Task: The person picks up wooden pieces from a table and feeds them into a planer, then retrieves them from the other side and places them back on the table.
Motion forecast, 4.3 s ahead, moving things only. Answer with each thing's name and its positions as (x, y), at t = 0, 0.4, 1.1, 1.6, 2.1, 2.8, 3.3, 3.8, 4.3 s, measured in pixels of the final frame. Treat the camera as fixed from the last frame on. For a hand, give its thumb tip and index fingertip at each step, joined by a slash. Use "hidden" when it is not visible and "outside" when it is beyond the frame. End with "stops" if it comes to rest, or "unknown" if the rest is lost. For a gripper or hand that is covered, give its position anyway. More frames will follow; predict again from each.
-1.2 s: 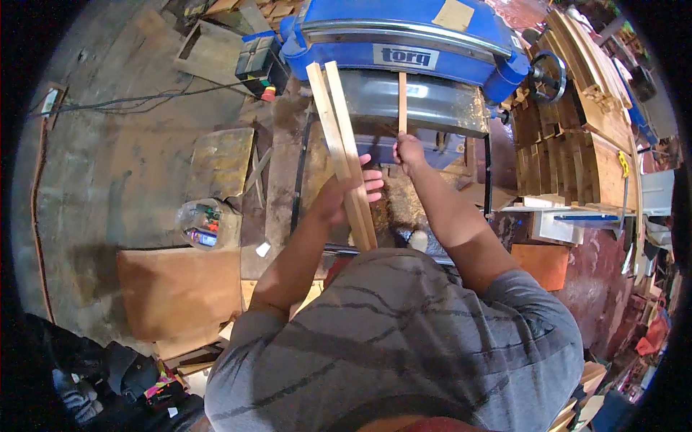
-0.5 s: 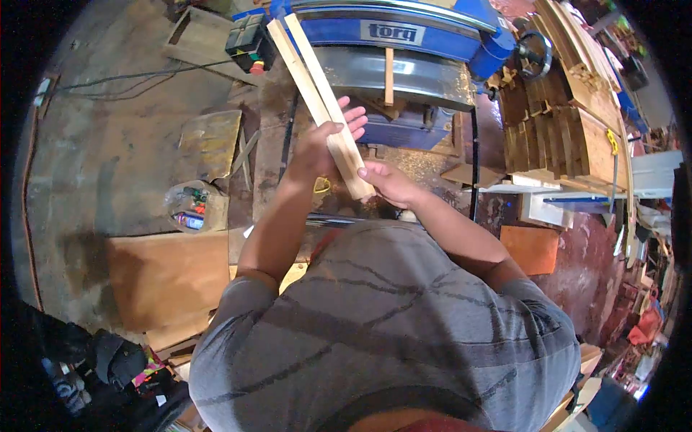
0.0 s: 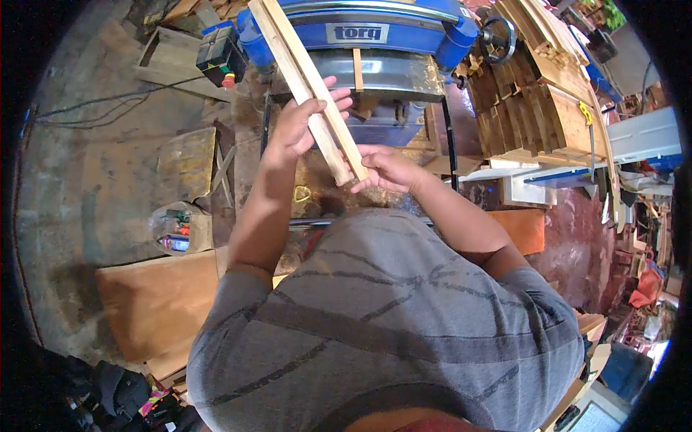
thin wooden strip: (318, 86) (315, 73) (312, 68) (328, 74) (393, 102) (393, 83) (393, 70) stops
thin wooden strip: (302, 93) (286, 81) (284, 72) (297, 85) (339, 125) (348, 117) (366, 113) (363, 84) (361, 76)
left hand: (325, 104)/(333, 82) (320, 100)/(323, 76) (321, 93)/(329, 77) (332, 103)/(331, 91) (340, 130)/(350, 137) (350, 143)/(361, 149) (359, 144)/(366, 149) (290, 193)/(291, 186) (294, 192)/(290, 183)
right hand: (361, 158)/(339, 156) (352, 168)/(336, 156) (349, 175)/(360, 154) (363, 157)/(354, 158) (397, 141)/(389, 148) (404, 95)/(392, 108) (362, 163)/(357, 172) (361, 112)/(358, 126) (358, 96)/(356, 113)

